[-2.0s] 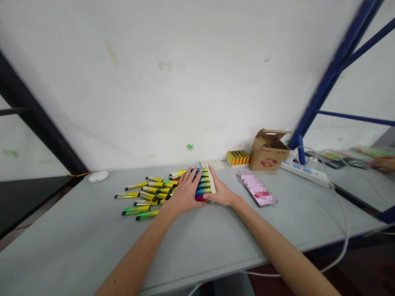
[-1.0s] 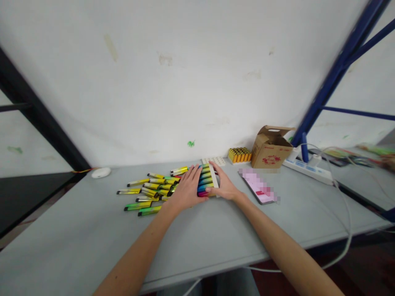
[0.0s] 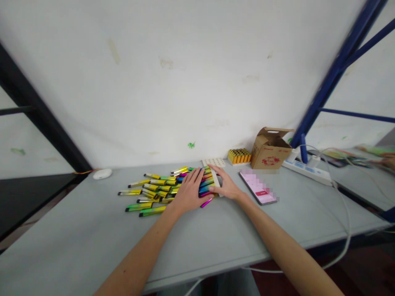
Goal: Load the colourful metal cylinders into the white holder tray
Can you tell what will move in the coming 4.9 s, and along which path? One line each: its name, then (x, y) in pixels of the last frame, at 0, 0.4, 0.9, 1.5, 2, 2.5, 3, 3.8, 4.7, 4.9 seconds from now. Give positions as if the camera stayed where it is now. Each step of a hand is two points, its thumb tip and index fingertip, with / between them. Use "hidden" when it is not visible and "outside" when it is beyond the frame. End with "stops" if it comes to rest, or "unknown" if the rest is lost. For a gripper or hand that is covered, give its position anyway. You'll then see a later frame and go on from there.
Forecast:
white holder tray: (215, 178) (216, 177) (220, 177) (227, 176) (224, 175) (228, 173) (231, 172) (231, 172) (216, 181) (212, 181)
bunch of colourful metal cylinders: (206, 183) (206, 183) (208, 183) (209, 185) (209, 185) (209, 185) (208, 186) (198, 186) stops
left hand: (212, 196)/(205, 170) (212, 192)/(205, 170) (209, 189)/(204, 172) (208, 188)/(205, 173) (207, 187)/(205, 174) (207, 188)/(205, 175) (206, 189)/(206, 177) (207, 189)/(206, 178) (210, 190)/(211, 170) (210, 191)/(210, 170)
right hand: (208, 190)/(208, 165) (209, 189)/(209, 165) (212, 185)/(212, 164) (219, 180)/(220, 160) (217, 187)/(218, 161) (221, 180)/(221, 161) (223, 179)/(223, 160) (238, 164)/(224, 157) (222, 164)/(206, 171) (220, 165)/(208, 171)

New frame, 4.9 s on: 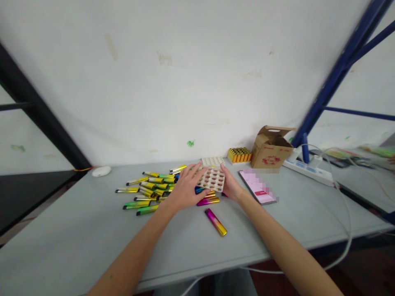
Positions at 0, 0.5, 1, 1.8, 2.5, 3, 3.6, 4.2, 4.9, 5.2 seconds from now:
white holder tray: (211, 179) (172, 156) (170, 161) (175, 164) (171, 166) stops
magenta and gold metal cylinder: (216, 222) (216, 222) (216, 222) (216, 222) (216, 222) (210, 219) (216, 174) hidden hidden hidden
left hand: (209, 190)/(209, 168) (177, 159)/(167, 155) (172, 165)/(162, 156) (170, 168)/(174, 167) (185, 175)/(185, 169) (156, 170)/(155, 168) (153, 174)/(156, 179) (158, 177)/(160, 176) (158, 177)/(160, 177) (163, 177)/(164, 176)
right hand: (219, 164)/(207, 170) (219, 169)/(217, 174) (218, 172)/(214, 179) (217, 172)/(215, 180) (207, 204)/(213, 202) (204, 219)/(201, 214) (224, 167)/(225, 170) (225, 170)/(225, 174) (226, 173)/(227, 177) (225, 173)/(225, 173)

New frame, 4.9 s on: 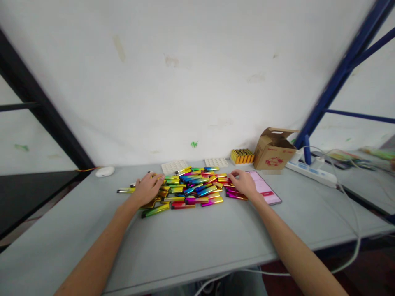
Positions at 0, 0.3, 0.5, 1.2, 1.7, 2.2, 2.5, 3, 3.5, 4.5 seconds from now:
left hand: (162, 177)/(163, 178) (167, 177)/(167, 177) (173, 179)/(175, 178) (174, 179)/(175, 181) (177, 181)/(177, 182) (175, 180)/(176, 182) (171, 178)/(173, 181) (174, 180)/(175, 182) (177, 182)/(177, 181) (191, 172)/(189, 167)
right hand: (230, 174)/(230, 178) (229, 174)/(228, 174) (227, 173)/(225, 173) (208, 171)/(209, 164) (211, 170)/(210, 169) (222, 167)/(216, 166) (219, 166)/(214, 163) (219, 167)/(215, 162) (219, 175)/(216, 175) (213, 171)/(214, 167)

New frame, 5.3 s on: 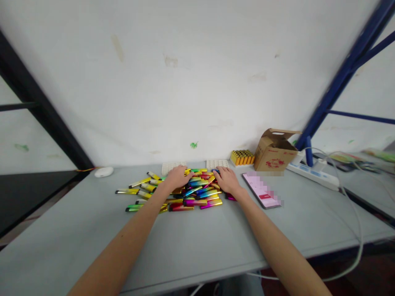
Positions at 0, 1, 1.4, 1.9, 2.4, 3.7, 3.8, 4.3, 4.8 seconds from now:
blue and gold metal cylinder: hidden hidden (196, 185) (199, 184) (220, 164) (217, 172) (217, 171) (224, 168) (220, 168)
left hand: (193, 173)/(188, 172) (174, 176)/(174, 174) (182, 185)/(183, 183) stops
right hand: (214, 172)/(215, 171) (206, 178)/(204, 176) (203, 184)/(201, 186) (202, 184)/(202, 186) (221, 162)/(216, 162) (215, 168)/(209, 164) (215, 167)/(209, 163) (221, 162)/(219, 159) (225, 161)/(217, 159)

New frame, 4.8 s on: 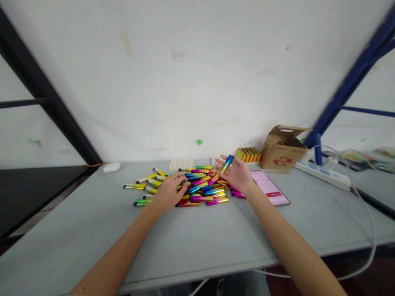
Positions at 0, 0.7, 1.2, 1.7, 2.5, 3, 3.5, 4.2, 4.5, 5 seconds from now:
blue and gold metal cylinder: (226, 164) (213, 172) hidden hidden hidden hidden hidden hidden hidden hidden
left hand: (188, 182)/(189, 182) (187, 183)/(189, 181) (187, 181)/(188, 180) (185, 180)/(187, 178) (184, 179)/(185, 177) (185, 179)/(185, 176) (183, 179)/(182, 168) (182, 178)/(183, 178) stops
right hand: (231, 158)/(223, 156) (212, 176)/(208, 173) (218, 168)/(216, 172) (217, 170)/(215, 179) (220, 170)/(218, 177) (218, 170)/(212, 174) (209, 177)/(209, 161) (201, 206)/(199, 199) (200, 195)/(198, 197) (217, 172)/(216, 173)

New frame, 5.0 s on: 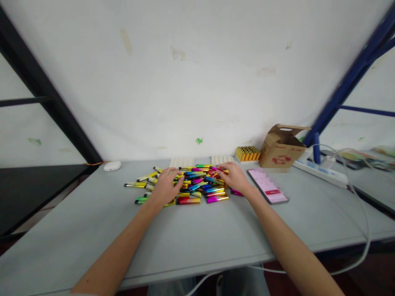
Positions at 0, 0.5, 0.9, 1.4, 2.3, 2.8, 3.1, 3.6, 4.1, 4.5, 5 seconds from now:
white holder tray: (182, 162) (182, 162) (182, 162) (182, 161) (194, 175) (191, 182) (190, 179) (183, 176) (187, 180) stops
left hand: (183, 177)/(182, 176) (173, 165)/(175, 163) (172, 166)/(173, 168) (172, 166)/(171, 168) (180, 181)/(180, 183) (186, 192)/(185, 175) (186, 189)/(183, 171) (180, 184)/(177, 169) (182, 189)/(181, 173) stops
right hand: (217, 171)/(216, 172) (217, 174)/(216, 174) (222, 170)/(220, 172) (221, 169)/(219, 171) (212, 178)/(210, 168) (205, 190)/(202, 173) (215, 175)/(212, 167) (232, 171)/(228, 170) (229, 171)/(226, 167) (221, 170)/(214, 167) (221, 173)/(218, 171)

